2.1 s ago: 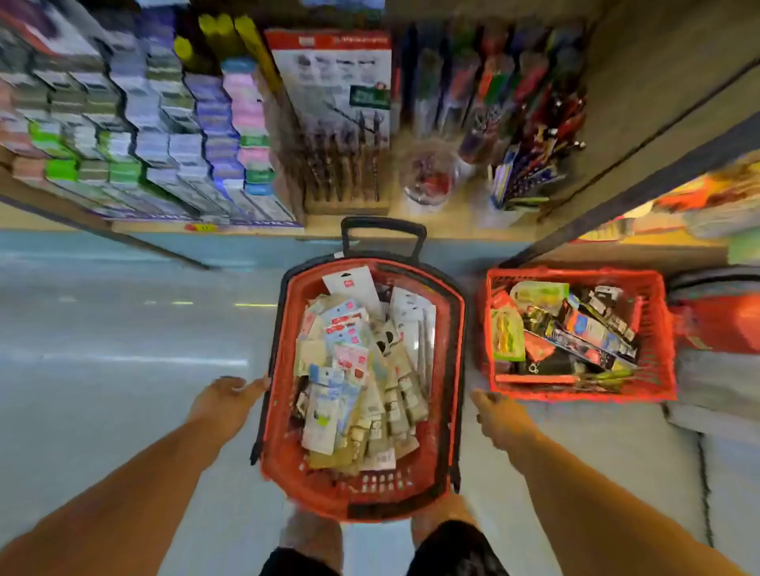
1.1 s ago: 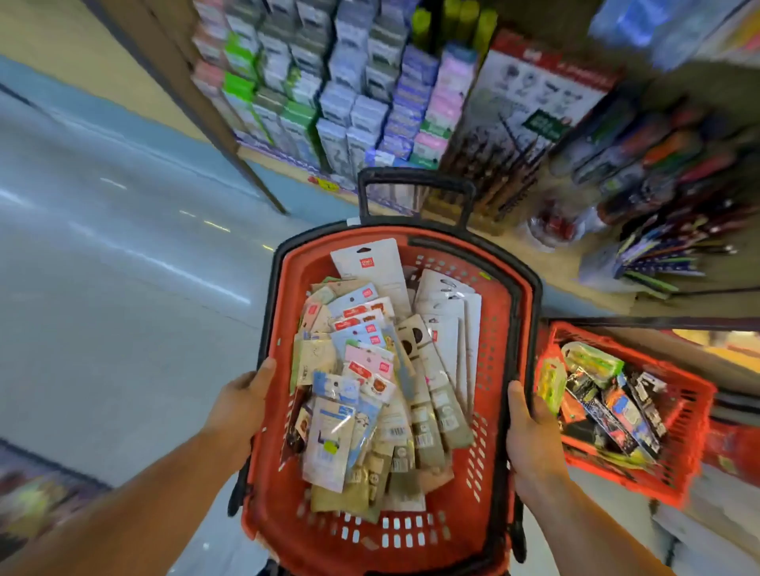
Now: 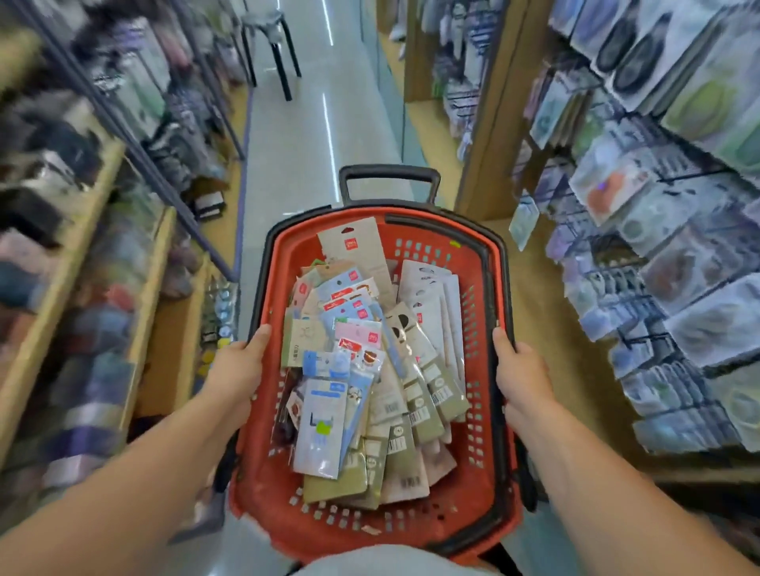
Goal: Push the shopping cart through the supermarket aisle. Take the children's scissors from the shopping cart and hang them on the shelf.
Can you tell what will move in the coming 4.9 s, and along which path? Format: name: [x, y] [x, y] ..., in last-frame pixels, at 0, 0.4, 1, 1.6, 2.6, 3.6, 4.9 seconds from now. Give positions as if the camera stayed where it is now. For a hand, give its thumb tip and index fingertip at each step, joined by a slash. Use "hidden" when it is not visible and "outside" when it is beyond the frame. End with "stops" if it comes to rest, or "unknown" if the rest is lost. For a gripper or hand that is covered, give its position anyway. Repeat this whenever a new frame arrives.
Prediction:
red shopping basket with black handles: [380, 386] [351, 226] [307, 88] [287, 15] outside outside outside
left hand: [266, 320]/[268, 353] [252, 206]/[260, 230] [240, 64]/[250, 88] [235, 6]/[244, 19] outside outside outside
right hand: [496, 325]/[481, 345] [425, 165]/[423, 195] [361, 48]/[359, 68] outside outside outside outside

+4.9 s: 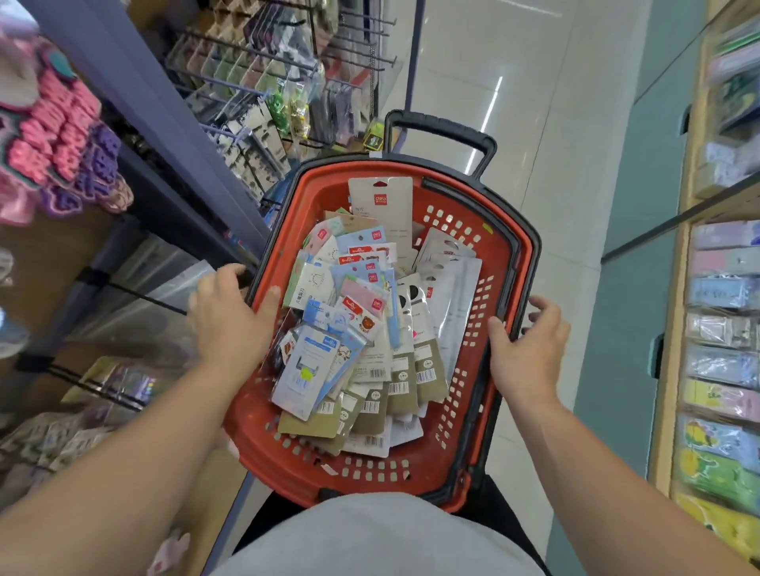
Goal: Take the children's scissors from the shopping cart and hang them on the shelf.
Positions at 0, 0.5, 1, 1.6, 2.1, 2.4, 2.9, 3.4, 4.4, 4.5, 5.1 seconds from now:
red shopping basket with black handles: [378, 333] [389, 316] [389, 316] [389, 316] [389, 316] [389, 316] [389, 316] [389, 316] hidden hidden hidden
stack of packaged children's scissors: [335, 333] [348, 321] [343, 315] [321, 340] [327, 340] [319, 359] [301, 494] outside hidden hidden hidden
light blue Deli scissors pack: hidden hidden hidden [330, 317] [341, 316] [329, 334] [304, 433] outside hidden hidden hidden
blue cartoon scissors pack with bear label: hidden hidden hidden hidden hidden hidden [290, 517] outside hidden hidden hidden
pink Deli scissors pack: hidden hidden hidden hidden [261, 329] [232, 357] outside outside hidden hidden hidden
left hand: [279, 288]/[247, 274] [358, 372]/[302, 342] [336, 350]/[311, 339] [340, 363]/[332, 340] [323, 348]/[319, 337] [325, 364]/[301, 346] [361, 487]/[285, 466] outside unknown
right hand: [492, 316]/[526, 301] [396, 311]/[397, 295] [372, 310]/[373, 298] [339, 330]/[346, 307] [345, 330]/[348, 316] [345, 348]/[340, 329] [330, 447]/[310, 433] outside unknown

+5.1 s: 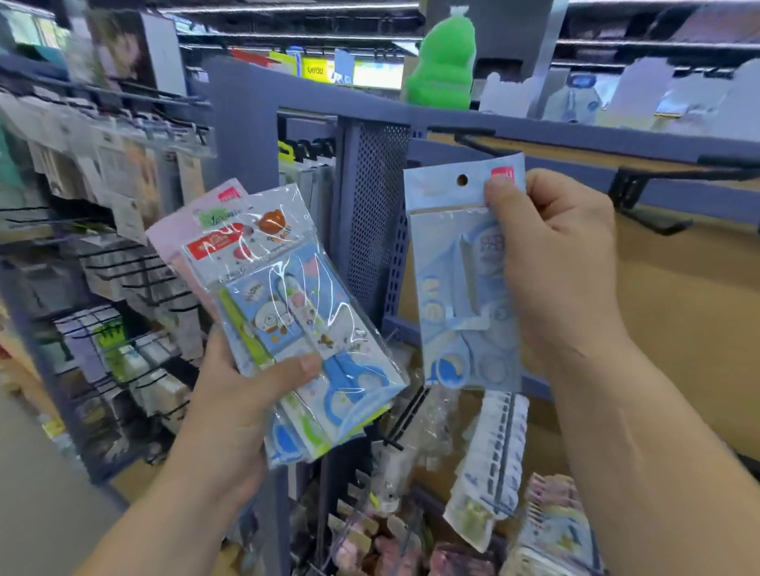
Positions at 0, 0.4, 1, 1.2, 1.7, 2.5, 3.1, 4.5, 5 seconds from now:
stack of packaged children's scissors: [285, 321] [284, 301] [305, 297] [321, 296] [355, 318] [352, 412] [359, 427] [343, 365] [365, 401]
light blue Deli scissors pack: [467, 273] [458, 272] [469, 276] [483, 264] [474, 235] [447, 232] [447, 232] hidden hidden
blue cartoon scissors pack with bear label: [303, 318] [260, 289] [282, 276] [307, 276] [347, 300] [363, 421] [408, 379] [451, 239] [374, 223]
green cartoon scissors pack with bear label: hidden hidden hidden hidden hidden [354, 413] [363, 433] [345, 370] [385, 415]
pink Deli scissors pack: [178, 243] [186, 209] [216, 205] [230, 206] [275, 227] [330, 330] [313, 335] [300, 273] [337, 306]
left hand: [322, 375]/[284, 303] [323, 370]/[289, 299] [332, 368]/[314, 293] [346, 365]/[325, 291] [395, 390]/[357, 302] [373, 438]/[388, 391] [366, 425]/[371, 393] [348, 377]/[353, 338] [383, 418]/[389, 371]
right hand: [496, 167]/[501, 224] [488, 168]/[502, 230] [498, 178]/[510, 233] [504, 179]/[509, 220] [502, 216]/[507, 234] [416, 394]/[447, 370] [502, 299]/[475, 309] [514, 192]/[528, 204] [376, 373]/[404, 381]

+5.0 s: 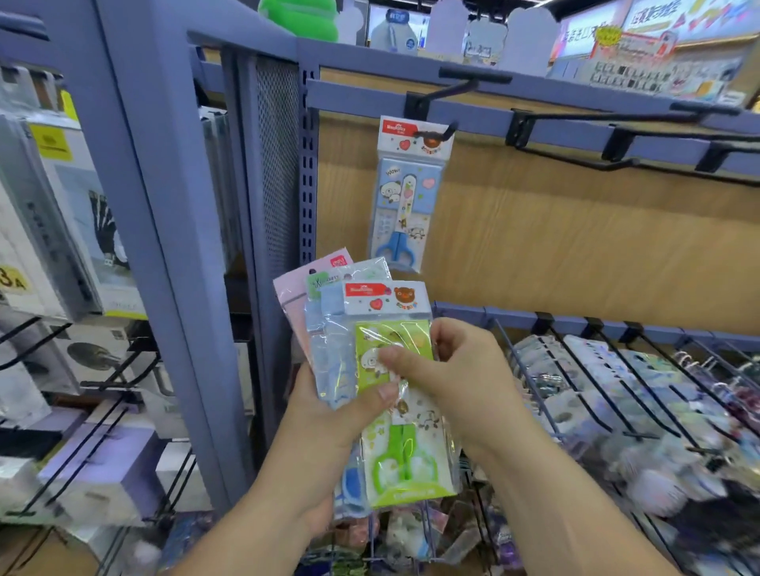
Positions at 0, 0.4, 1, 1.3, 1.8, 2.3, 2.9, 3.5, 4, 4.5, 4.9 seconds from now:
stack of packaged children's scissors: [362, 386] [350, 392] [332, 378] [332, 371] [329, 363] [339, 370] [337, 346] [327, 366] [319, 365] [315, 373] [322, 379]
green cartoon scissors pack with bear label: [398, 392] [440, 391] [461, 229] [448, 230] [420, 212] [409, 200] [409, 200] [409, 200] hidden hidden hidden
light blue Deli scissors pack: [340, 374] [360, 395] [340, 382] [341, 375] [339, 369] [356, 383] [406, 386] [450, 305] [440, 237] [416, 218] [417, 197]
light blue Deli scissors pack: hidden [310, 357] [274, 341] [273, 332] [266, 323] [289, 332] [340, 359] [335, 381] [325, 381] [320, 390] [329, 397]
green scissors pack with yellow spring: hidden hidden hidden hidden hidden hidden [355, 267] [331, 258] [316, 253] [310, 253] [320, 254]
pink Deli scissors pack: [293, 297] [287, 301] [247, 286] [245, 277] [240, 266] [262, 275] [294, 277] [260, 266] [245, 261] stops
left hand: [396, 395]/[368, 347] [383, 395]/[358, 350] [352, 382]/[326, 332] [351, 375]/[325, 325] [350, 368]/[324, 320] [371, 376]/[343, 325] [367, 355]/[355, 317] [322, 337]/[321, 308] [319, 343]/[313, 308] [312, 354]/[305, 319] [321, 358]/[314, 318]
right hand: [374, 355]/[396, 352] [435, 328]/[435, 311] [492, 122]/[466, 154] [476, 134]/[458, 165] [437, 140]/[442, 178] [336, 334]/[376, 294] [408, 333]/[409, 300] [474, 208]/[450, 224] [470, 124]/[452, 167] [448, 137]/[442, 184] [390, 224]/[401, 228]

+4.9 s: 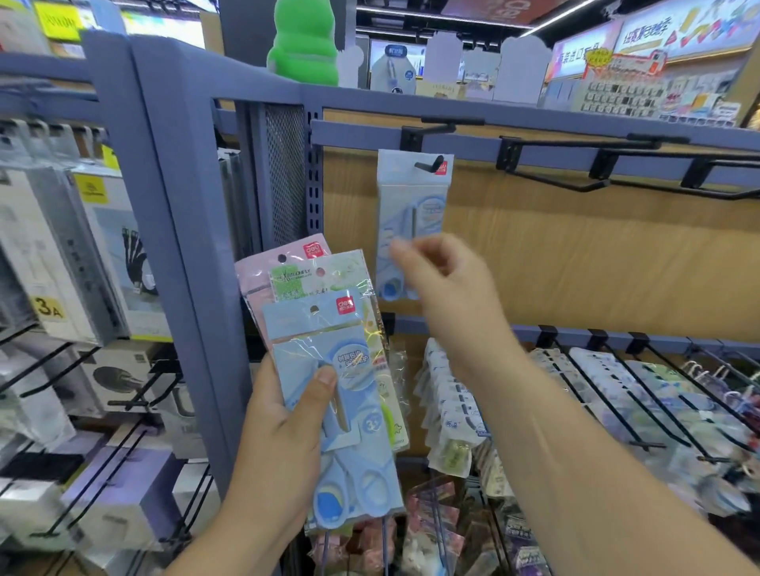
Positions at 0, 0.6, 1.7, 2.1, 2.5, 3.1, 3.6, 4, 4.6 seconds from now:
stack of packaged children's scissors: [330, 392] [362, 397] [333, 369] [333, 359] [333, 358] [344, 362] [357, 354] [334, 357] [325, 355]
light blue Deli scissors pack: [336, 407] [399, 431] [449, 296] [439, 255] [424, 250] [413, 223] [413, 223] [413, 223] hidden
green scissors pack with yellow spring: [325, 277] [396, 300] [352, 387] [351, 379] [353, 382] [360, 387] [397, 407] [425, 356] [434, 255]
pink Deli scissors pack: [256, 287] [323, 339] [281, 309] [276, 300] [273, 299] [283, 302] [340, 330] [334, 354] [322, 345]
left hand: [328, 372]/[322, 335] [373, 390]/[357, 345] [321, 354]/[316, 320] [318, 355]/[318, 319] [320, 354]/[322, 318] [329, 356]/[333, 324] [370, 360]/[365, 322] [331, 360]/[338, 328] [314, 353]/[322, 324]
right hand: [388, 247]/[399, 250] [398, 358]/[396, 337] [464, 192]/[446, 228] [459, 154]/[452, 200] [436, 166]/[438, 212] [405, 209]/[436, 232] [394, 324]/[407, 336] [443, 247]/[428, 276] [456, 139]/[456, 195]

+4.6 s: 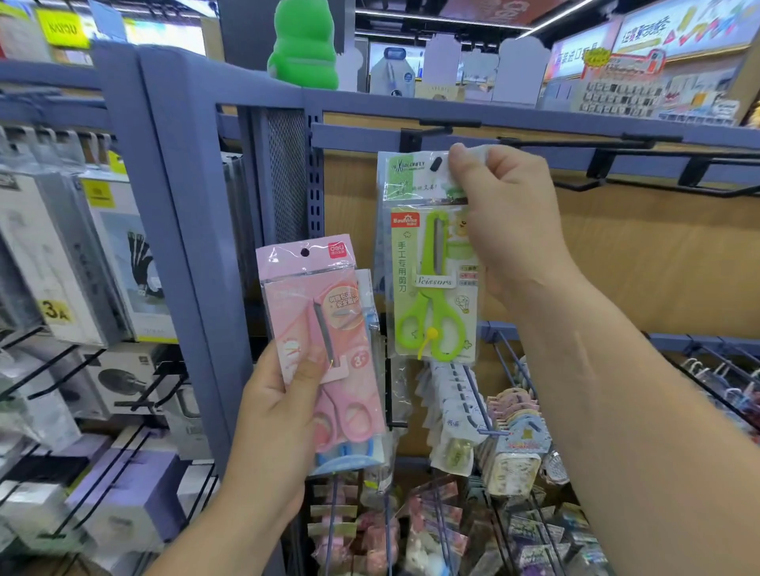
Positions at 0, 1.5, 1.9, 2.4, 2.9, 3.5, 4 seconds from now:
stack of packaged children's scissors: [327, 354] [344, 341] [342, 379] [344, 374] [333, 369] [358, 368] hidden
green scissors pack with yellow spring: [433, 255] [412, 214] [412, 214] [412, 214] hidden hidden hidden
pink Deli scissors pack: [324, 344] [398, 347] [399, 347] [440, 262] [421, 245] [409, 221] [409, 221]
blue cartoon scissors pack with bear label: hidden [348, 330] [343, 374] [346, 377] [337, 369] [366, 370] [421, 355]
blue scissors pack with yellow spring: hidden [329, 330] [311, 324] [293, 314] [276, 307] [312, 307] [349, 350]
left hand: [316, 353]/[324, 324] [358, 347]/[373, 331] [337, 340]/[364, 336] [316, 329]/[346, 334] [306, 330]/[333, 327] [342, 327]/[369, 321] [327, 293]/[357, 295]
right hand: [453, 141]/[454, 196] [410, 300]/[394, 301] [414, 293]/[402, 280] [451, 167]/[435, 196] [427, 173]/[417, 203] [381, 313]/[379, 318] [453, 277]/[423, 298]

